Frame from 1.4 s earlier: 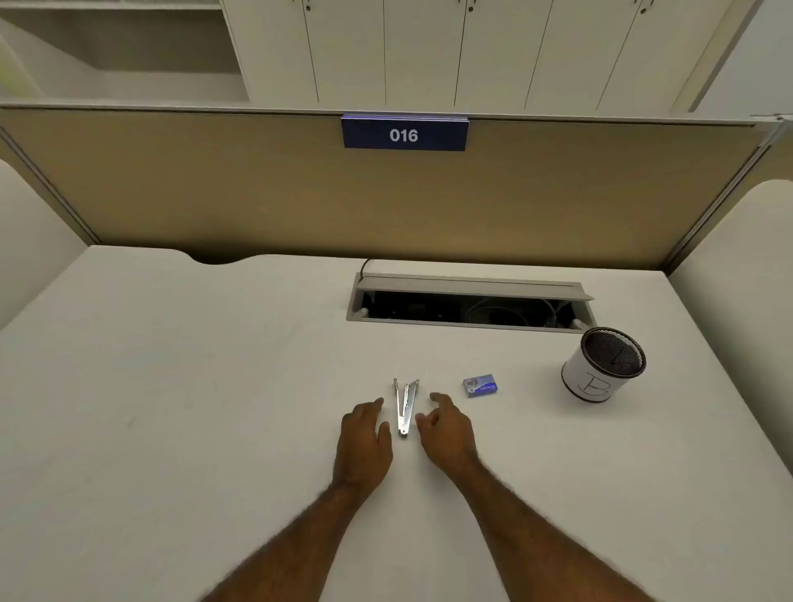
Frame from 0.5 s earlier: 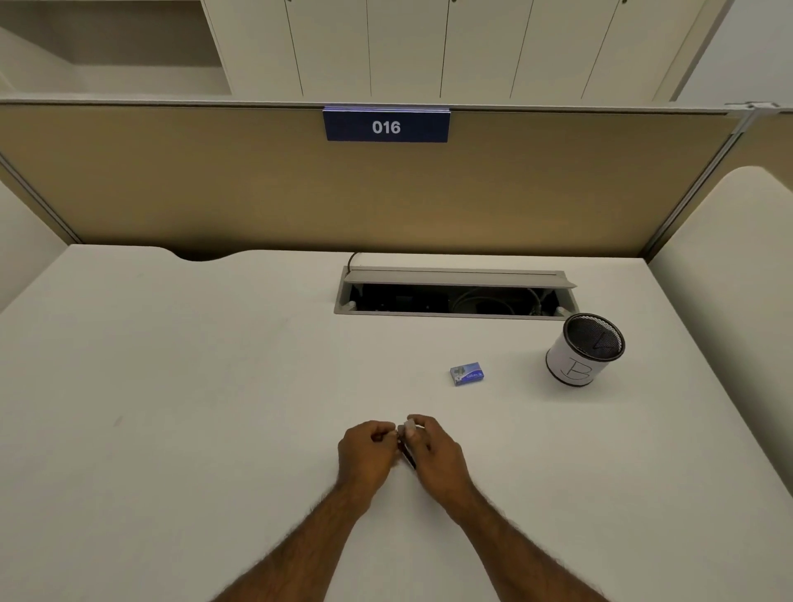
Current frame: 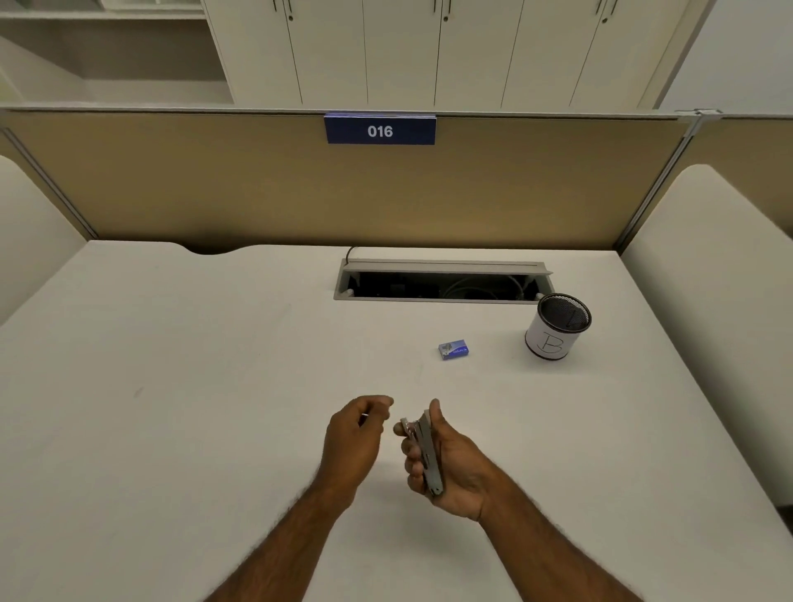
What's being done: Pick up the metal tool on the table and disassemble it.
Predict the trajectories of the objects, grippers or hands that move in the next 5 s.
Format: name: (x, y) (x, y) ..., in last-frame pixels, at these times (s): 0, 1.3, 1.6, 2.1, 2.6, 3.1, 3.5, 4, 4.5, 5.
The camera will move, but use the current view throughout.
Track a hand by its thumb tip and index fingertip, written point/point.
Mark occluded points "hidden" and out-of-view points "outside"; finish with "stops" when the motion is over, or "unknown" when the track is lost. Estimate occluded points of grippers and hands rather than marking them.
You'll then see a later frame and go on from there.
metal stapler: (428, 454) (426, 469) (416, 476) (416, 465) (427, 466) (438, 460) (425, 462) (416, 444) (408, 427) (417, 434)
left hand: (381, 404)/(393, 400) (397, 416)/(428, 424) (391, 412)/(428, 424) (405, 416)/(423, 429) (378, 408)/(407, 414) (382, 406)/(412, 414) (408, 417)/(428, 433) (409, 405)/(437, 406) (345, 396)/(373, 391) (398, 441)/(427, 443)
right hand: (431, 398)/(395, 430) (436, 413)/(391, 444) (425, 420)/(386, 443) (418, 406)/(383, 431) (427, 406)/(395, 440) (441, 401)/(405, 428) (437, 403)/(395, 450) (428, 411)/(416, 430) (453, 398)/(435, 406) (457, 383)/(432, 390)

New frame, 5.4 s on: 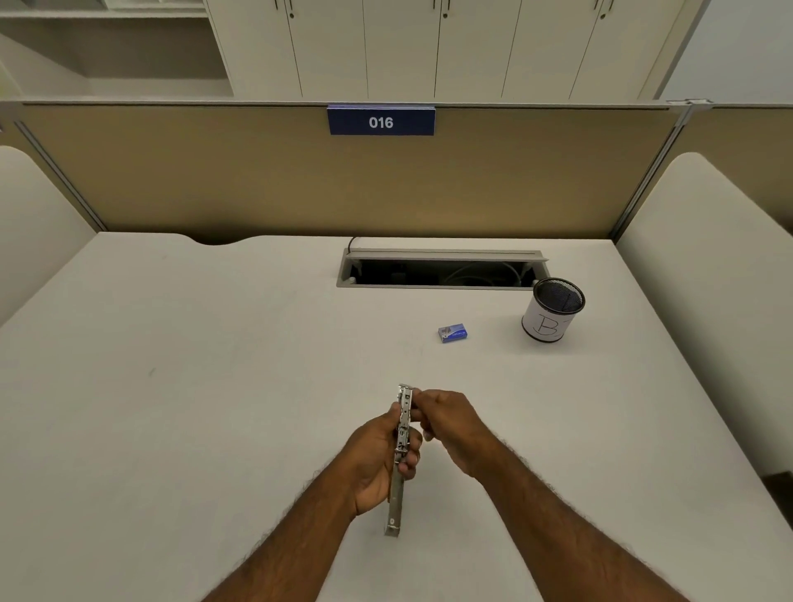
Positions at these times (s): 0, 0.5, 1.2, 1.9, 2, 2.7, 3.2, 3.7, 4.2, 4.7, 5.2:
metal stapler: (400, 457) (397, 455) (388, 454) (386, 433) (387, 430) (382, 422) (389, 442) (388, 441) (428, 411) (420, 420) (390, 470)
left hand: (399, 405)/(428, 424) (387, 405)/(414, 416) (381, 407)/(400, 412) (375, 385)/(402, 390) (373, 383)/(402, 387) (367, 375)/(396, 377) (374, 393)/(397, 389) (371, 391)/(396, 391) (419, 422)/(414, 430) (413, 425)/(411, 433) (381, 419)/(384, 429)
right hand: (411, 388)/(404, 412) (399, 401)/(393, 395) (386, 423)/(383, 419) (406, 394)/(397, 400) (416, 394)/(405, 394) (397, 386)/(389, 381) (385, 395)/(378, 374) (393, 400)/(381, 395) (411, 425)/(404, 415) (413, 428)/(401, 426) (451, 437)/(435, 439)

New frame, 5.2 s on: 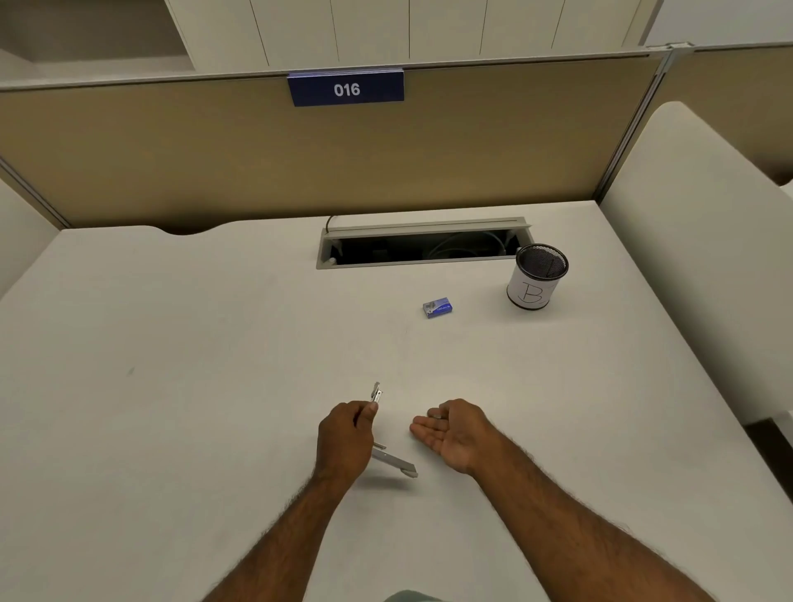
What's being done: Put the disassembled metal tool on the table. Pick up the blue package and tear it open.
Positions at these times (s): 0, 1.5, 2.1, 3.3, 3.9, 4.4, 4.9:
metal stapler: (379, 449) (373, 434) (365, 404) (373, 403) stops
left hand: (367, 400)/(371, 409) (363, 388)/(377, 400) (349, 394)/(349, 406) (398, 429)/(392, 439) (473, 458)/(466, 417) stops
right hand: (440, 412)/(425, 414) (362, 455)/(384, 440) (405, 407)/(400, 404) (441, 423)/(442, 419) (536, 274)/(539, 270) (552, 264)/(551, 263) (449, 316)/(443, 286)

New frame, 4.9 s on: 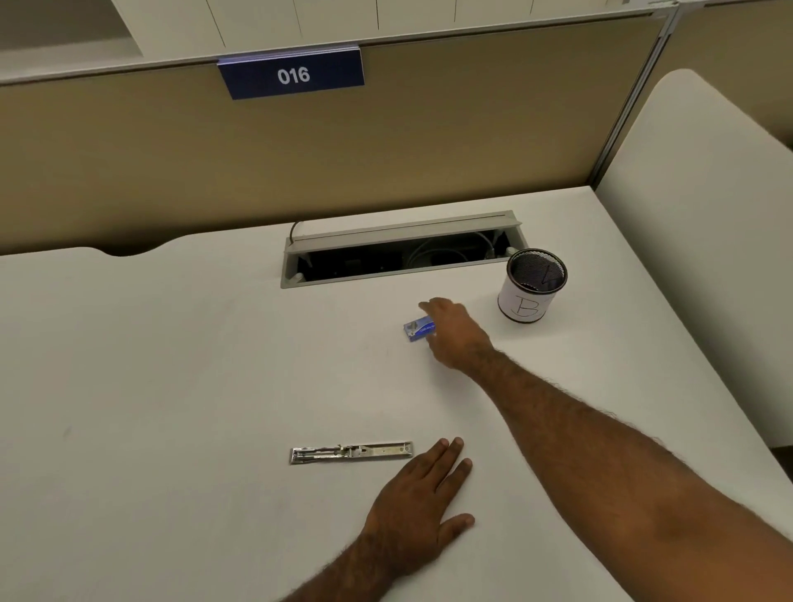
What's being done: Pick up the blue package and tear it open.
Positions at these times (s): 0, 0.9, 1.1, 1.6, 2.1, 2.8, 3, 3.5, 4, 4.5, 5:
small blue staple box: (420, 328) (462, 451) (445, 488) (424, 517) (417, 513) (411, 511) (411, 510) stops
left hand: (471, 514)/(465, 460) (452, 516)/(429, 457) (437, 524)/(426, 467) (424, 536)/(411, 507) (413, 531)/(402, 504) (412, 529)/(399, 499) (411, 529)/(401, 500) (402, 526)/(394, 496) stops
right hand: (434, 338)/(425, 304) (462, 458)/(459, 428) (446, 493)/(442, 460) (445, 526)/(439, 492) (451, 511)/(449, 486) (438, 498)/(441, 491) (452, 493)/(446, 488) (442, 492)/(446, 490) (450, 489)/(453, 489) (436, 499)/(435, 494) (429, 497)/(430, 489)

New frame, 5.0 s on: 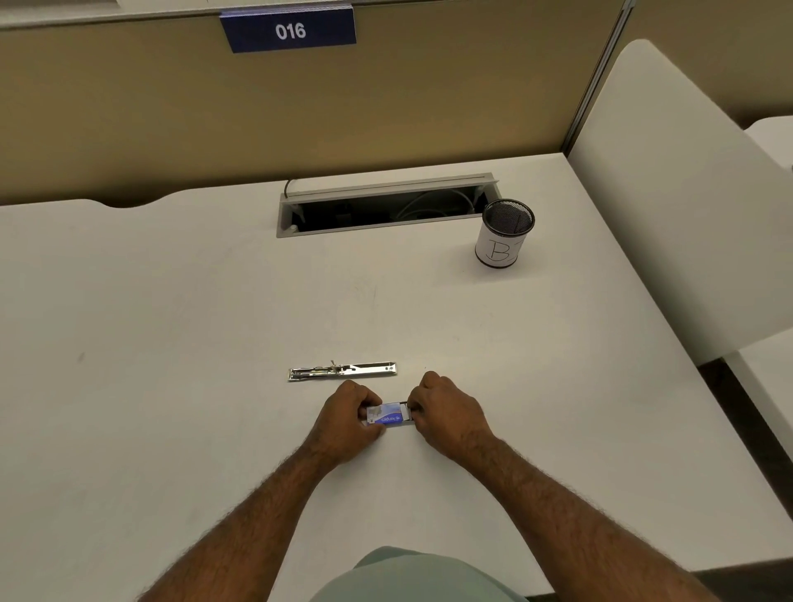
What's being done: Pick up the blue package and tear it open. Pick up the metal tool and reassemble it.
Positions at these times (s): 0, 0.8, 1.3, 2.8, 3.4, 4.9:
metal stapler: (342, 371) (342, 371) (342, 371) (342, 371) (342, 371) (358, 383)
small blue staple box: (389, 415) (394, 412) (395, 412) (406, 404) (426, 281) (406, 261)
left hand: (384, 427)/(377, 407) (385, 427)/(377, 407) (385, 426)/(381, 404) (403, 415)/(400, 381) (306, 390)/(307, 357) (337, 361)/(343, 357)
right hand: (410, 404)/(412, 400) (464, 390)/(460, 390) (429, 402)/(429, 403) (407, 417)/(419, 405) (429, 299)/(441, 298) (369, 380)/(366, 381)

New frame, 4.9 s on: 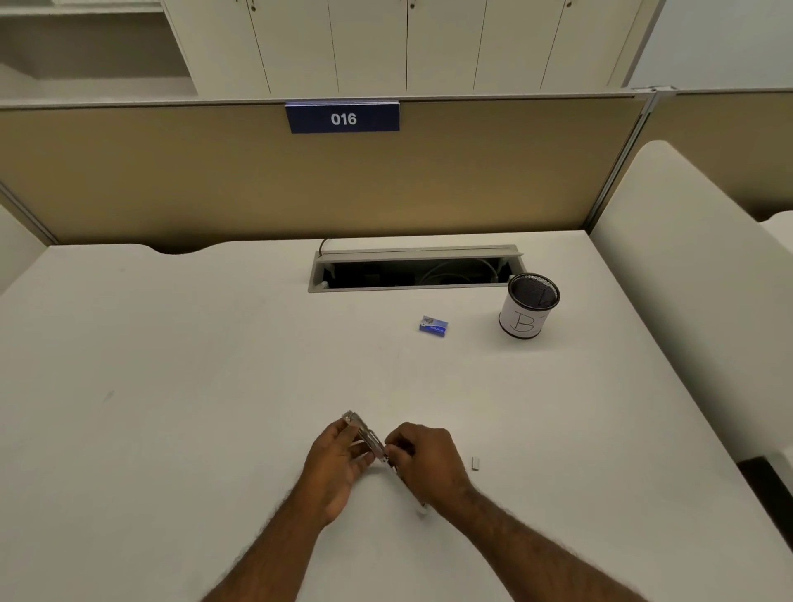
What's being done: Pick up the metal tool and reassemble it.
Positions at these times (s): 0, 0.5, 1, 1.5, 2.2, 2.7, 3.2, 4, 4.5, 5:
metal stapler: (378, 451) (369, 477) (377, 483) (380, 486) (379, 499) (378, 487) (384, 474) (405, 436) (426, 442) (386, 429)
short strip of staples: (475, 463) (463, 458) (451, 454) hidden hidden hidden hidden hidden hidden hidden
left hand: (358, 425)/(364, 421) (358, 427)/(384, 437) (383, 447)/(392, 442) (383, 441)/(400, 444) (385, 457)/(397, 462) (385, 441)/(401, 439) (388, 433)/(403, 428) (398, 430)/(414, 420) (438, 457)/(430, 435) (402, 436)/(383, 441)
right hand: (389, 448)/(386, 448) (473, 461)/(473, 440) (452, 457)/(452, 451) (383, 447)/(381, 439) (408, 455)/(393, 443) (378, 476)/(380, 463) (405, 448)/(412, 423) (433, 403)/(387, 409) (437, 397)/(407, 426) (394, 415)/(404, 418)

